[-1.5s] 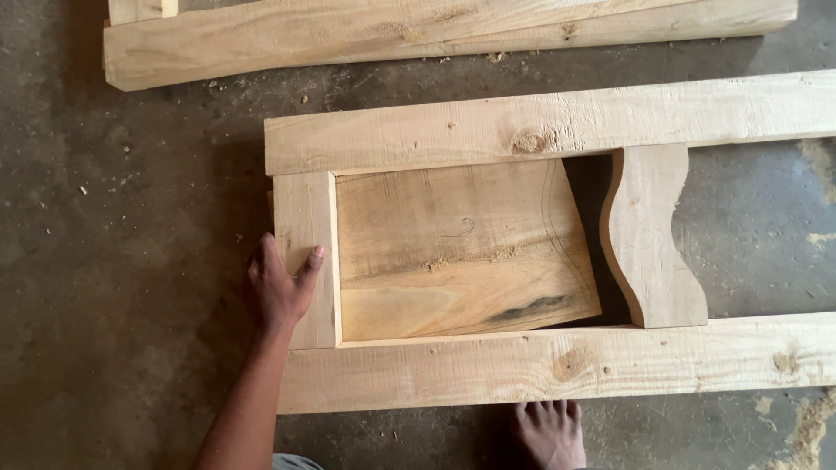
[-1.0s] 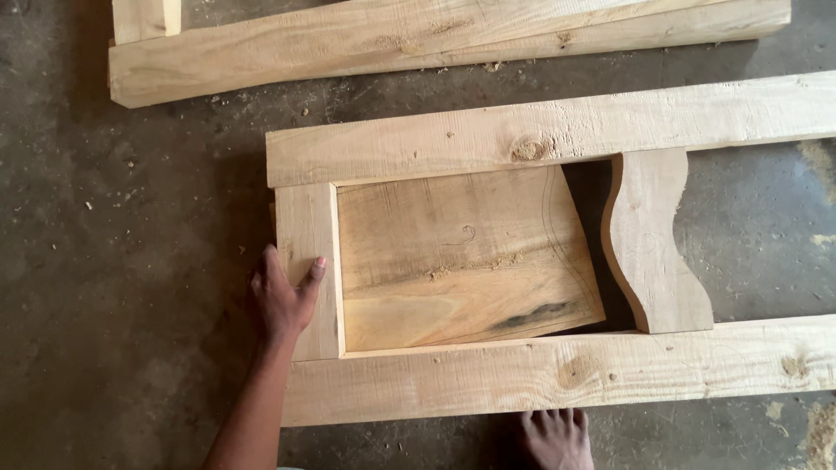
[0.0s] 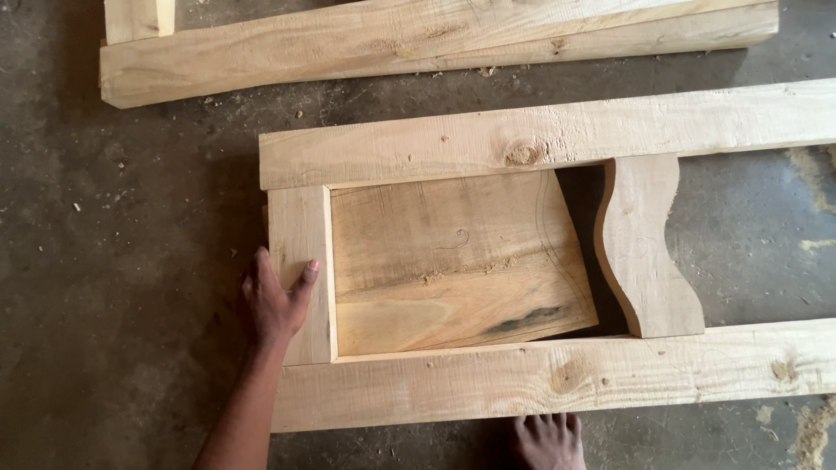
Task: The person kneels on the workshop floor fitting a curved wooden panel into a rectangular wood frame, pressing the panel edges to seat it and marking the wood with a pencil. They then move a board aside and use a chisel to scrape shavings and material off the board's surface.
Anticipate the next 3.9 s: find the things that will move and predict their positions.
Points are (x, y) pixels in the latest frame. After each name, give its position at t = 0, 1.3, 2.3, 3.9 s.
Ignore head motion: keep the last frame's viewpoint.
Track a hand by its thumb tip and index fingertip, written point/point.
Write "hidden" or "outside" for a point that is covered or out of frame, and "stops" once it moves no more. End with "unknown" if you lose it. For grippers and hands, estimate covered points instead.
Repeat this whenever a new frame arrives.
left hand: (314, 270)/(260, 249) (320, 266)/(268, 246) (309, 280)/(269, 279) unknown
right hand: (528, 444)/(523, 411) (533, 427)/(529, 399) (660, 228)/(685, 273) unknown

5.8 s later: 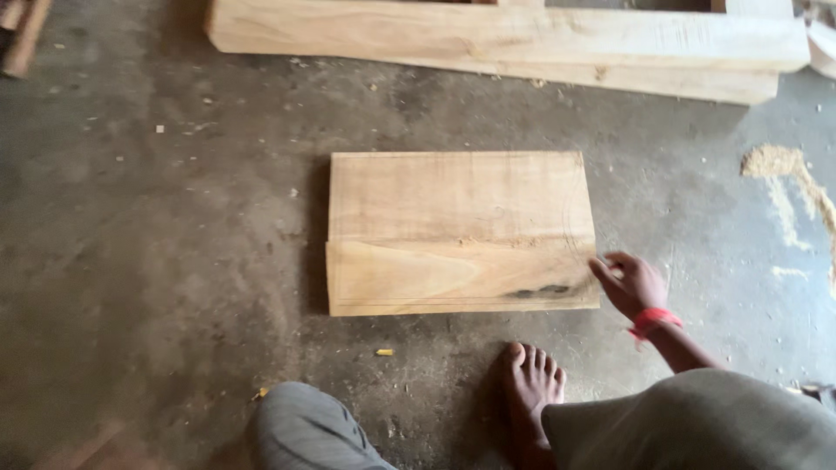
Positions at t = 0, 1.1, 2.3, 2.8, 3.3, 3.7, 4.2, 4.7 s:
wooden panel with dark streak: (461, 232) (407, 170) outside outside outside outside hidden hidden
notched wooden board: outside outside outside outside outside outside (343, 224) (409, 231)
right hand: (593, 264)/(607, 261) (483, 185)/(504, 161) unknown

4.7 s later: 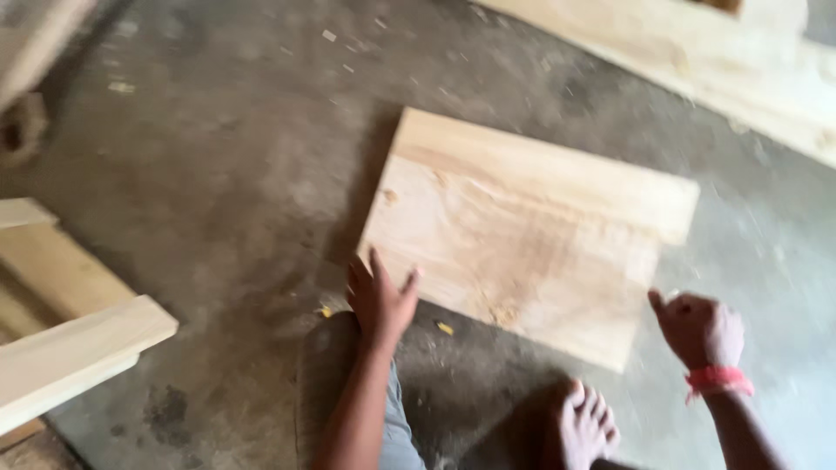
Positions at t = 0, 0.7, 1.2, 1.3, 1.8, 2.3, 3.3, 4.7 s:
notched wooden board: (522, 235) (540, 269) (595, 285) (596, 282) (596, 286) (593, 294) (612, 320) (548, 289)
left hand: (424, 274)/(376, 245) (392, 281)/(371, 263) (488, 182)/(456, 189) (504, 183)/(477, 172) (521, 309)/(500, 249) (503, 237)/(456, 215) (481, 262)/(460, 242) (479, 252)/(469, 237)
right hand: (651, 298)/(670, 325) (651, 365)/(668, 368) (573, 382)/(599, 369) (632, 342)/(661, 328) (690, 348)/(733, 333) (727, 349)/(763, 346) (777, 386)/(794, 389) outside

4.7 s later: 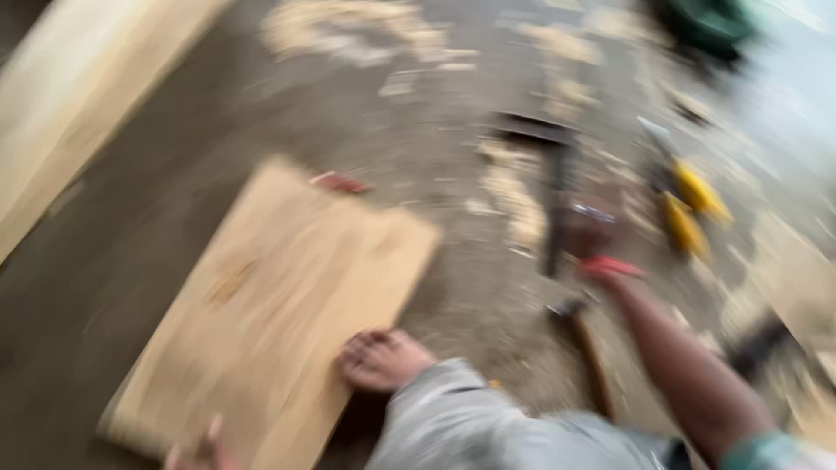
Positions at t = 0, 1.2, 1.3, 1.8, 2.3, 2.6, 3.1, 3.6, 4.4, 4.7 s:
notched wooden board: (268, 326) (301, 280) stops
yellow-handled chisel: (686, 176) (285, 366) (304, 356) (297, 358) (268, 366) (288, 358) (263, 367) (288, 359) (252, 372) (269, 365)
left hand: (208, 418)/(191, 429) (264, 408)/(227, 468) (264, 405)/(226, 467) (267, 405)/(224, 468) (273, 403)/(231, 464) (270, 402)/(228, 465) (274, 400)/(231, 463) (269, 403)/(228, 464) (275, 400)/(228, 464) (275, 398)/(230, 462)
right hand: (415, 300)/(409, 267) (309, 381)/(267, 386) (317, 381)/(273, 387) (303, 388)/(255, 395) (291, 381)/(255, 384) (299, 379)/(263, 382) (285, 379)/(254, 376) (287, 385)/(252, 388) (277, 385)/(245, 382) (286, 380)/(251, 381)

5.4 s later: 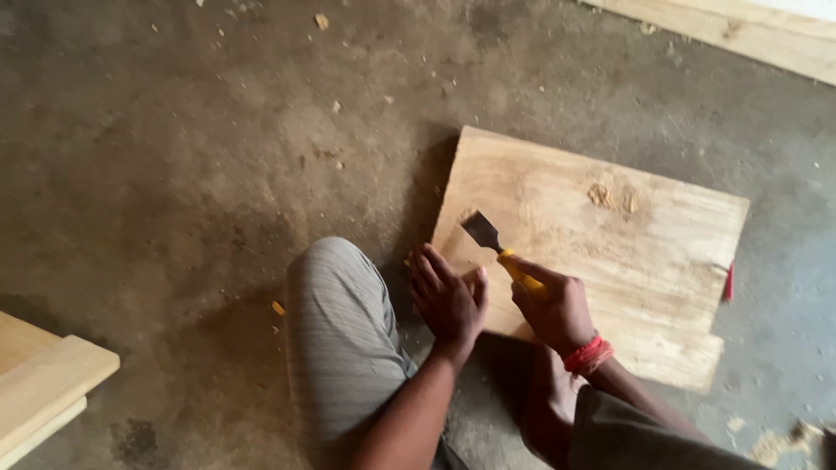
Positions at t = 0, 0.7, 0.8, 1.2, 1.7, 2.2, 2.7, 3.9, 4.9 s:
yellow-handled chisel: (504, 255) (501, 245) (508, 260) (489, 225) (570, 196) (486, 138) (485, 139) (491, 153) (486, 165)
left hand: (480, 269)/(423, 246) (481, 270)/(425, 247) (482, 270)/(426, 246) (482, 267)/(424, 244) (586, 204)/(597, 167) (510, 109)/(490, 106) (505, 117)/(488, 110) (509, 136)/(492, 125) (506, 154)/(488, 143)
right hand: (519, 294)/(515, 263) (513, 283)/(508, 253) (515, 286)/(512, 256) (505, 257)/(500, 229) (621, 178)/(612, 177) (555, 298)/(559, 303) (556, 316)/(559, 325) (447, 131)/(452, 135) (454, 82)/(433, 76)

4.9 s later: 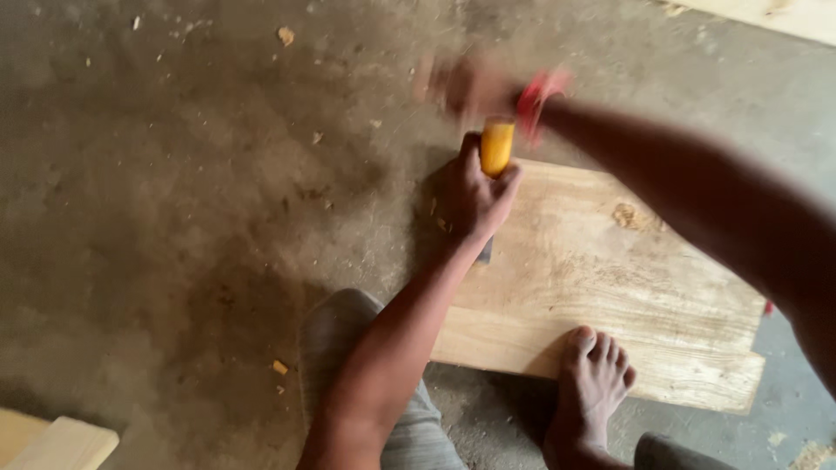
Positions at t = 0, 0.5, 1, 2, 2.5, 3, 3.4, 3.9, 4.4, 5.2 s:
notched wooden board: (601, 281) (601, 281) (601, 281) (585, 283) (584, 282) (582, 282) (582, 282) (581, 281) (579, 282) (586, 284)
yellow-handled chisel: (492, 183) (525, 232) (653, 341) (670, 299) (686, 321) (673, 287) (674, 309) (676, 284) (670, 281) (671, 280)
left hand: (514, 170)/(493, 158) (571, 245)/(585, 200) (638, 346)/(674, 321) (572, 207)/(525, 154) (567, 212)/(520, 154) (568, 211)/(523, 154) (569, 212)/(521, 154) (567, 212)/(522, 155) (562, 214)/(515, 155) (571, 216)/(525, 156)
right hand: (449, 93)/(424, 86) (632, 228)/(607, 206) (682, 389)/(660, 339) (661, 338)/(672, 303) (675, 334)/(686, 296) (666, 329)/(678, 298) (672, 331)/(682, 299) (665, 323)/(679, 292) (666, 322)/(676, 291) (664, 304)/(676, 271)

